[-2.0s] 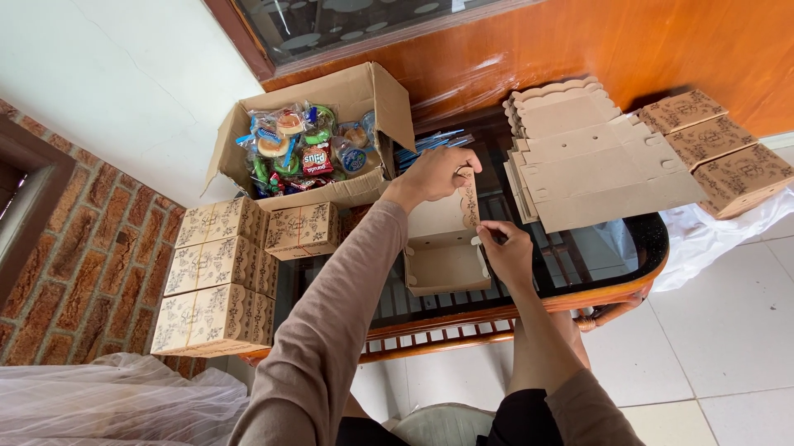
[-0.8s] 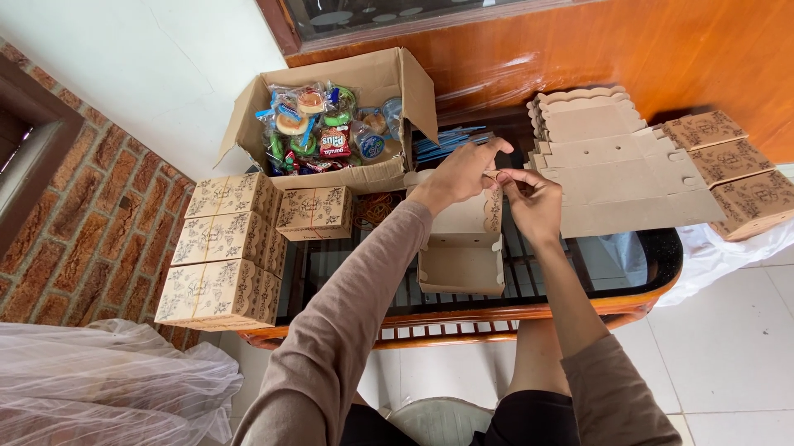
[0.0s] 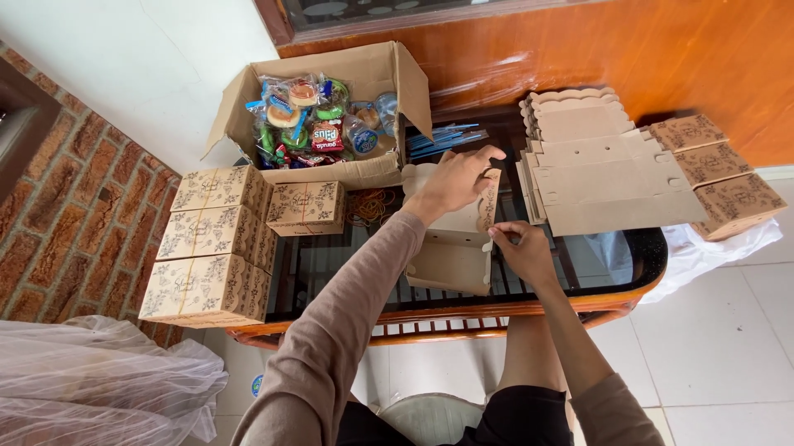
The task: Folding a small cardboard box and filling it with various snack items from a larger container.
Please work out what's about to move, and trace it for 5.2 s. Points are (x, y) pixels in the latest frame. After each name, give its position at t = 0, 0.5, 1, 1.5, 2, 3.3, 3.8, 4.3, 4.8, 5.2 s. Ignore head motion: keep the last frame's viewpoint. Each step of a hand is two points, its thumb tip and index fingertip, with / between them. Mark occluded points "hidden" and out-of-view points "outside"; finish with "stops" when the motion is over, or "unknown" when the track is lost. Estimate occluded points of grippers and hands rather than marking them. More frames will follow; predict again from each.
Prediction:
left hand: (488, 182)/(500, 159) (361, 176)/(370, 173) (397, 178)/(411, 182) (409, 175)/(414, 175) (405, 178)/(410, 175) (409, 233)/(409, 231) (401, 193)/(403, 186) (407, 191)/(411, 186) (415, 214)/(416, 211) (417, 235)/(418, 229)
right hand: (493, 229)/(496, 225) (494, 166)/(498, 156) (421, 178)/(426, 169) (410, 179)/(420, 178) (417, 194)/(422, 197) (413, 200)/(414, 200) (415, 207)/(424, 209) (418, 202)/(433, 212) (422, 198)/(428, 206) (424, 201)/(426, 206)

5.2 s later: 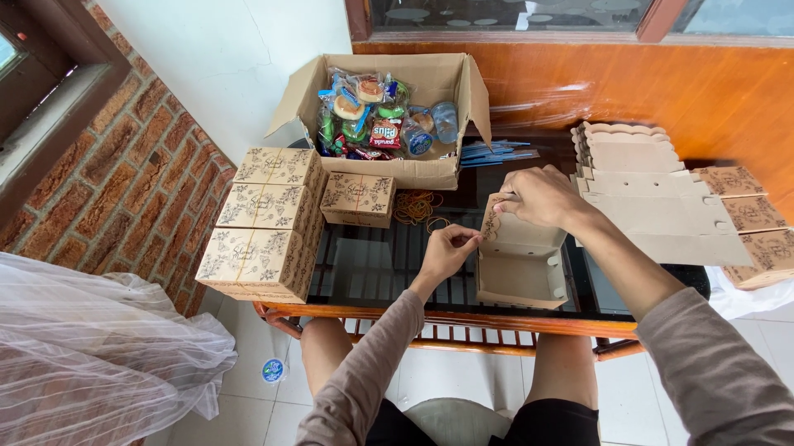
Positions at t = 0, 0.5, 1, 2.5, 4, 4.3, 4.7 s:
small kraft cardboard snack box: (521, 251) (517, 252) (523, 252) (519, 249) (510, 267) stops
left hand: (480, 239)/(481, 234) (494, 196)/(495, 190) (486, 233)/(487, 230) (478, 195)/(493, 191) (519, 224)/(524, 224) (518, 224)/(524, 226) (506, 221)/(511, 221)
right hand: (500, 206)/(500, 211) (503, 207)/(515, 212) (503, 210)/(505, 215) (581, 211)/(572, 200) (548, 231)/(543, 225) (566, 237)/(563, 231) (571, 239)/(570, 232)

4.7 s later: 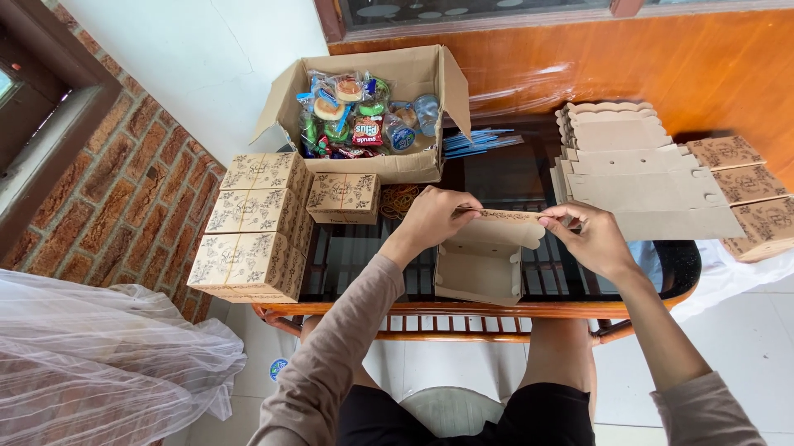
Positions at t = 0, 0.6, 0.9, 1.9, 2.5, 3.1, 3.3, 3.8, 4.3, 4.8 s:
small kraft cardboard snack box: (483, 254) (483, 263) (484, 261) (474, 235) (468, 231) (472, 243) (477, 247) (473, 246) stops
left hand: (477, 211)/(481, 211) (530, 218)/(531, 223) (524, 219)/(525, 221) (422, 206)/(431, 202) (416, 199)/(423, 195) (437, 207)/(443, 200) (439, 208)/(443, 203) (433, 207)/(436, 207) (426, 207)/(430, 206) (436, 208)/(443, 201)
right hand: (543, 224)/(543, 218) (538, 230)/(541, 225) (539, 227)/(538, 226) (514, 211)/(521, 192) (511, 197)/(516, 191) (465, 212)/(461, 207) (451, 213)/(449, 211) (474, 212)/(471, 212) (525, 218)/(520, 213) (515, 213)/(510, 208)

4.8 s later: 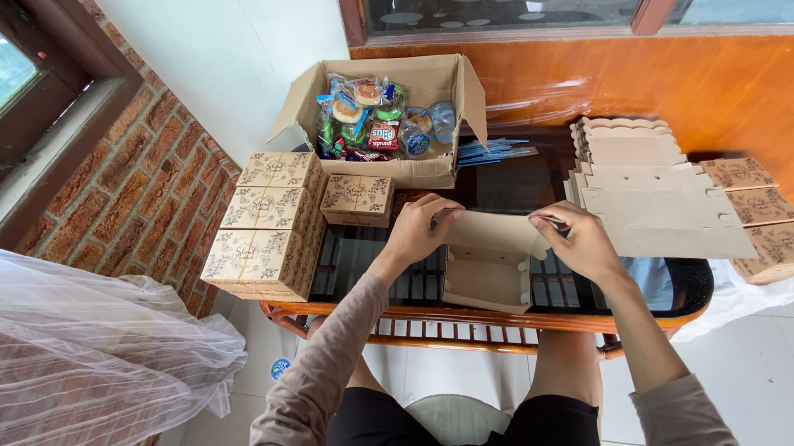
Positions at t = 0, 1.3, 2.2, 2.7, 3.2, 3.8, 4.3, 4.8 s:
left hand: (456, 213)/(463, 207) (462, 209)/(464, 202) (453, 201)/(463, 198) (463, 207)/(459, 194) (454, 218)/(460, 200) (450, 222)/(455, 205) (543, 230)/(534, 239) (547, 231)/(538, 234)
right hand: (534, 222)/(529, 217) (534, 215)/(535, 207) (542, 213)/(535, 208) (531, 218)/(538, 196) (526, 225)/(536, 204) (533, 230)/(535, 214) (540, 234)/(538, 221) (540, 245)/(538, 230)

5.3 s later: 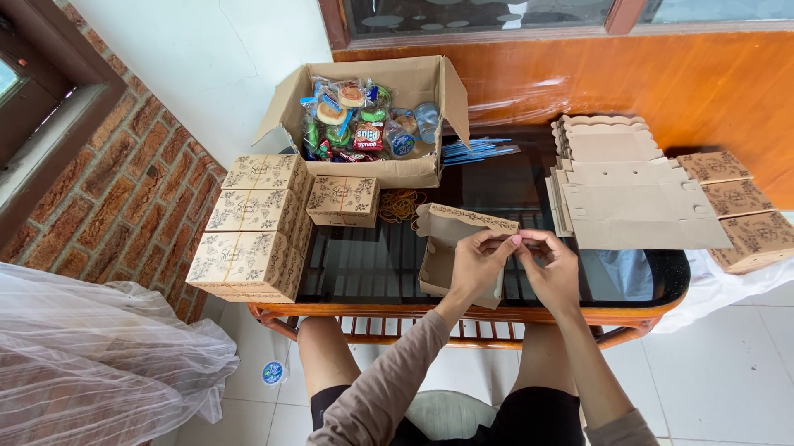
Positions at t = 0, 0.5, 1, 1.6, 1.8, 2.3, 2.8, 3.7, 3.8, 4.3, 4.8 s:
small kraft cardboard snack box: (457, 250) (477, 221) (481, 222) (464, 232) (464, 232) (462, 233) (456, 238) (455, 242) stops
left hand: (526, 235)/(517, 233) (511, 240)/(510, 241) (508, 246)/(512, 244) (504, 247)/(506, 253) (502, 247)/(503, 252) (499, 249)/(500, 257) (506, 253)/(500, 256) (499, 259)/(498, 258) (497, 258)/(500, 259) (504, 266)/(495, 261) (502, 271)/(498, 264)
right hand: (512, 243)/(517, 233) (503, 250)/(515, 243) (502, 257)/(521, 249) (505, 260)/(515, 250) (511, 258)/(515, 249) (515, 258)/(511, 255) (503, 258)/(507, 258) stops

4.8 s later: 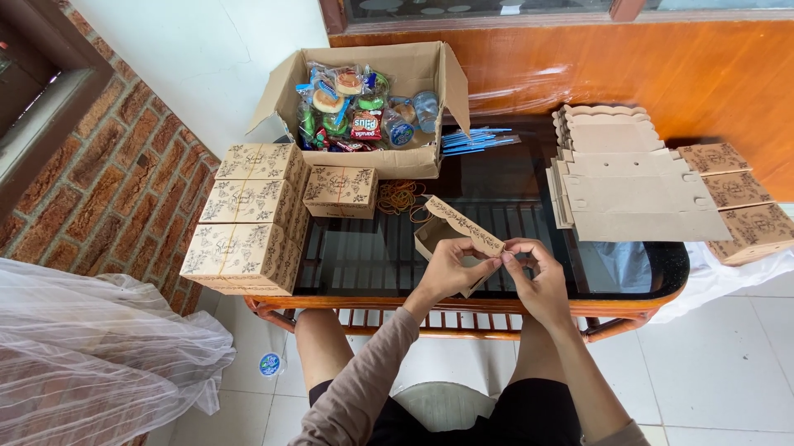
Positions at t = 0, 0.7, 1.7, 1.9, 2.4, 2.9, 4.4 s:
left hand: (505, 264)/(501, 257) (505, 260)/(505, 251) (503, 255)/(503, 251) (503, 256)/(503, 251) (504, 255)/(505, 251) (505, 252)/(507, 253) (521, 257)/(507, 254)
right hand: (504, 255)/(505, 253) (504, 253)/(504, 254) (503, 260)/(505, 256) (505, 258)/(505, 256) (507, 256)/(504, 255) (510, 250)/(509, 245) (494, 271)/(507, 250)

